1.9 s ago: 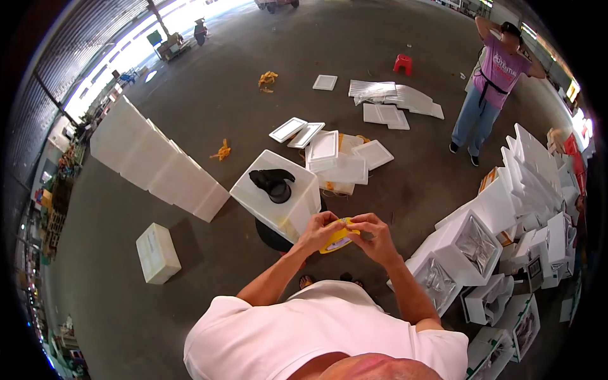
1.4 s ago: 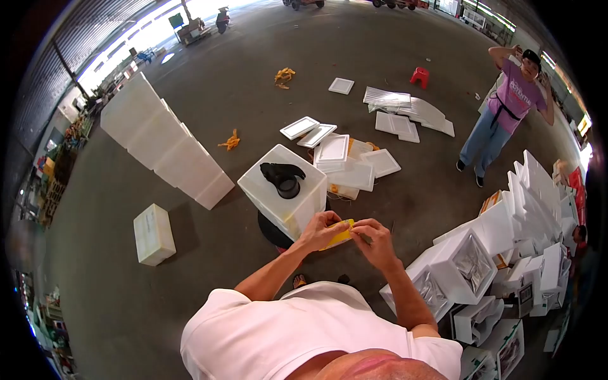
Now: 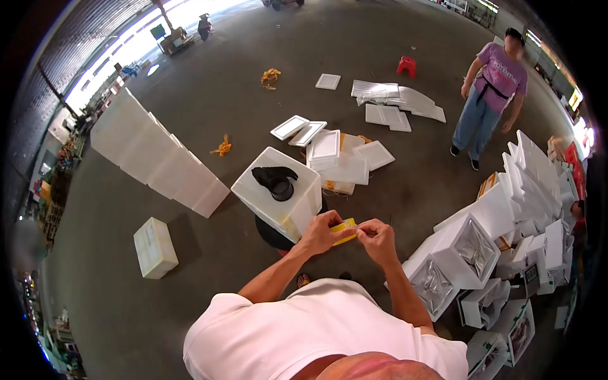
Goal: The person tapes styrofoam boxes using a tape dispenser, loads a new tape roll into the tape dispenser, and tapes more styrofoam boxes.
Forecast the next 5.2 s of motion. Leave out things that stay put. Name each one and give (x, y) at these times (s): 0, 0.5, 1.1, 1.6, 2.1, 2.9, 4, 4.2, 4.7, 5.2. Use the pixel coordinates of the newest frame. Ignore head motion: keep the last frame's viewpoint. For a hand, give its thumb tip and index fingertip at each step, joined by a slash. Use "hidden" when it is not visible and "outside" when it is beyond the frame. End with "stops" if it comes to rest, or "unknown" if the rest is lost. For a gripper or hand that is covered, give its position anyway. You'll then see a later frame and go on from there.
yellow tape roll: (344, 231) (341, 229) (246, 249) (271, 218) (323, 209) (325, 204) (335, 227) (339, 227) (342, 252) (355, 251)
black tape dispenser: (275, 181) (275, 181) (275, 181) (286, 176) (352, 189) (353, 194) (350, 212) (343, 223) (349, 248) (357, 252)
left hand: (353, 230)/(339, 227) (347, 236)/(342, 216) (229, 242)/(234, 237) (251, 209)/(258, 204) (308, 192)/(318, 190) (313, 190)/(315, 184) (326, 214)/(330, 201) (330, 215)/(333, 209) (328, 226)/(330, 225) (350, 242)/(350, 242)
right hand: (359, 230)/(359, 229) (356, 225)/(356, 228) (280, 176)/(284, 155) (297, 187)/(299, 178) (354, 206)/(358, 200) (348, 212)/(356, 194) (341, 228)/(358, 191) (343, 234)/(352, 199) (349, 261)/(353, 231) (358, 266)/(365, 237)

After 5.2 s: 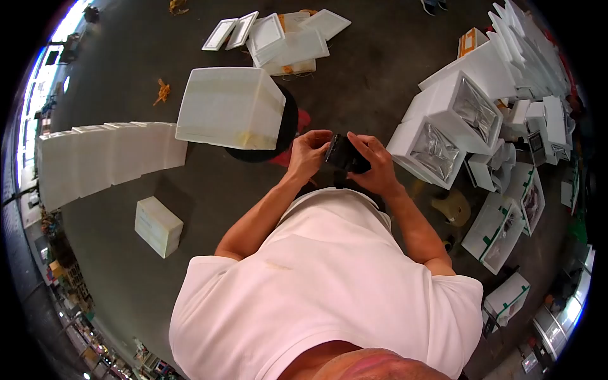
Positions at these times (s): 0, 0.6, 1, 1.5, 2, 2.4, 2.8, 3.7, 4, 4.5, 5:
yellow tape roll: (343, 153) (361, 145) (372, 140) (345, 136) (349, 140) (348, 141) (348, 141) (347, 140) (345, 133) (352, 120) (309, 95)
black tape dispenser: (346, 154) (395, 135) (397, 119) (363, 104) (368, 110) (368, 112) (367, 112) (367, 111) (366, 101) (380, 85) (327, 53)
left hand: (332, 139)/(332, 137) (290, 57)/(289, 63) (320, 72)/(320, 75) (231, 91)/(232, 98) (230, 68)/(227, 74) (231, 86)/(221, 87) (214, 82)/(210, 84) (201, 84)/(187, 82) (213, 78)/(208, 74) (313, 110)/(331, 112) (319, 109)/(321, 98)
right hand: (353, 169)/(350, 134) (393, 147)/(399, 115) (393, 131)/(398, 109) (364, 118)/(361, 100) (369, 126)/(368, 104) (367, 125)/(367, 105) (365, 128)/(366, 105) (366, 124)/(367, 104) (367, 117)/(364, 96) (380, 105)/(368, 81) (366, 78)/(383, 56)

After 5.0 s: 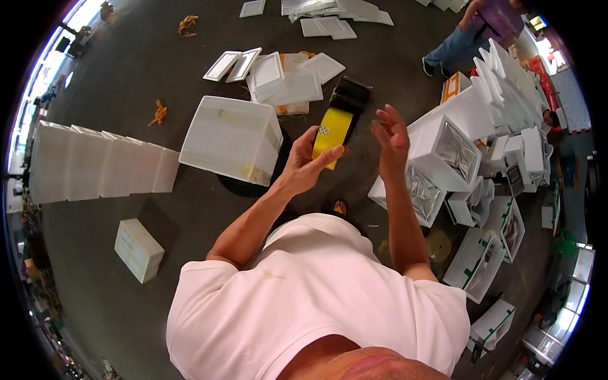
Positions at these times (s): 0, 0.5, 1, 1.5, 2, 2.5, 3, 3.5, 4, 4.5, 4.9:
yellow tape roll: (331, 136) (325, 130) (325, 146) (330, 150) (308, 155) (316, 163) (309, 147) (311, 144) (312, 141) (319, 144) (313, 159)
black tape dispenser: (349, 103) (327, 95) (334, 112) (340, 112) (333, 130) (336, 142) (326, 152) (323, 155) (329, 152) (339, 153) (321, 136)
left hand: (339, 149)/(339, 140) (329, 151)/(318, 138) (330, 156)/(317, 147) (334, 160)/(325, 154) (302, 147)/(308, 148) (292, 138)/(295, 125) (303, 137)/(306, 132) (307, 143)/(309, 139) (302, 142)/(303, 139) (263, 119)/(265, 118) (256, 93)/(255, 95)
right hand: (373, 126)/(387, 107) (332, 135)/(341, 116) (335, 130)/(345, 118) (352, 118)/(349, 117) (400, 113)/(390, 107) (327, 160)/(339, 123) (326, 165)/(331, 123) (326, 166)/(328, 129) (336, 166)/(336, 127) (340, 167)/(348, 127) (319, 154)/(331, 117)

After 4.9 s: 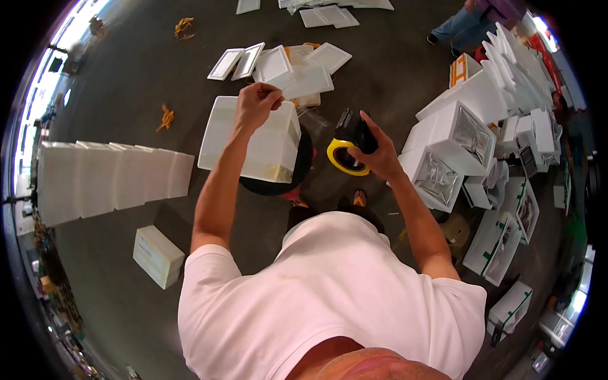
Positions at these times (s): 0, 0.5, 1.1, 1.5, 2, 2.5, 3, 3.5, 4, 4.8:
yellow tape roll: (348, 157) (350, 137) (337, 145) (336, 148) (328, 156) (310, 133) (331, 145) (333, 147) (327, 148) (326, 149)
black tape dispenser: (353, 133) (353, 120) (333, 133) (331, 135) (323, 141) (303, 119) (322, 133) (325, 132) (318, 134) (317, 135)
white styrofoam box: (251, 139) (251, 139) (251, 139) (251, 139) (266, 143) (262, 141) (261, 140) (253, 159) (250, 155) (260, 145)
left hand: (279, 91)/(278, 93) (307, 92)/(304, 94) (288, 124)/(285, 121) (303, 120)/(302, 123) (295, 123)/(302, 105) (292, 150)/(303, 135) (292, 116)/(294, 104) (245, 94)/(237, 87) (251, 89)/(241, 83) (282, 93)/(273, 94)
right hand: (352, 152)/(363, 113) (354, 129)/(355, 113) (339, 140)/(334, 130) (337, 141)/(333, 131) (329, 148)/(325, 136) (307, 123)/(300, 117) (329, 138)/(318, 130) (331, 137)/(322, 127) (324, 139)/(314, 130) (323, 139)/(314, 131)

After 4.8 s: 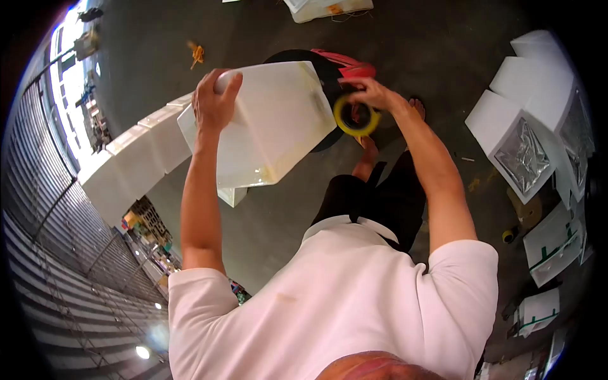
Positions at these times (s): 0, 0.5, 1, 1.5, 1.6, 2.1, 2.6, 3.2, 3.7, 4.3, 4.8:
yellow tape roll: (356, 114) (361, 150) (329, 104) (361, 128) (355, 116) (355, 172) (355, 182) (348, 170) (350, 193) (313, 111) (567, 110)
black tape dispenser: (342, 91) (339, 136) (340, 84) (346, 93) (334, 81) (329, 143) (331, 156) (321, 142) (323, 165) (344, 93) hidden
white styrofoam box: (258, 123) (256, 127) (260, 126) (252, 144) (252, 144) (249, 125) (250, 125) (240, 130) (253, 129) (256, 126) (249, 130)
left hand: (239, 77)/(232, 75) (196, 76)/(198, 82) (181, 119)/(192, 125) (275, 151)/(266, 113) (276, 150)/(272, 120) (237, 89)/(216, 76) (230, 80)/(210, 73) (270, 156)/(259, 124) (205, 80)/(207, 76) (177, 99)/(181, 97) (229, 152)/(199, 142)
right hand: (350, 101)/(338, 84) (351, 146)/(336, 127) (335, 90)/(344, 69) (358, 103)/(349, 82) (345, 91)/(337, 71) (348, 158)/(327, 128) (346, 170)/(329, 141) (338, 153)/(322, 131) (340, 179)/(324, 151) (330, 107)/(364, 86) unknown

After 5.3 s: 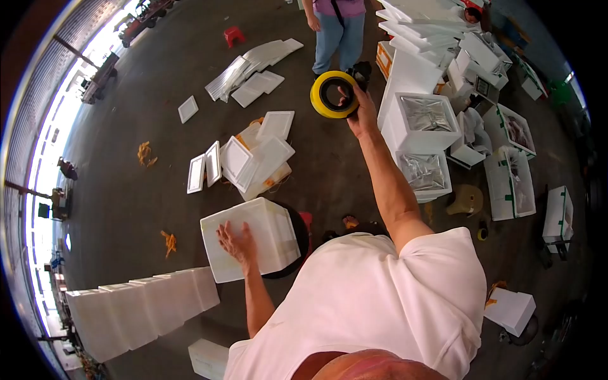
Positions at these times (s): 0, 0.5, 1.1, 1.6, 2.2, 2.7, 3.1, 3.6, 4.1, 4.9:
yellow tape roll: (334, 94) (329, 98) (325, 97) (303, 113) (302, 177) (253, 204) (245, 221) (223, 266) (175, 313) (217, 288)
black tape dispenser: (356, 79) (350, 81) (348, 79) (321, 91) (307, 164) (246, 185) (236, 204) (207, 248) (161, 305) (214, 283)
white styrofoam box: (251, 239) (251, 239) (251, 239) (251, 239) (251, 239) (250, 241) (253, 244) (210, 286) (174, 319) (231, 317)
left hand: (244, 225)/(227, 222) (244, 225)/(227, 222) (244, 225)/(227, 221) (247, 212)/(224, 204) (200, 280)/(192, 283) (213, 279)/(226, 273) (218, 276)/(233, 266) (183, 331)/(191, 319) (166, 350)/(168, 339) (206, 336)/(213, 333)
right hand: (356, 85)/(352, 81) (348, 88)/(345, 83) (345, 88)/(344, 83) (321, 99)/(316, 96) (312, 169)/(304, 164) (252, 187)/(245, 192) (239, 205)/(236, 210) (218, 268)/(221, 248) (168, 312)/(158, 300) (214, 283)/(214, 287)

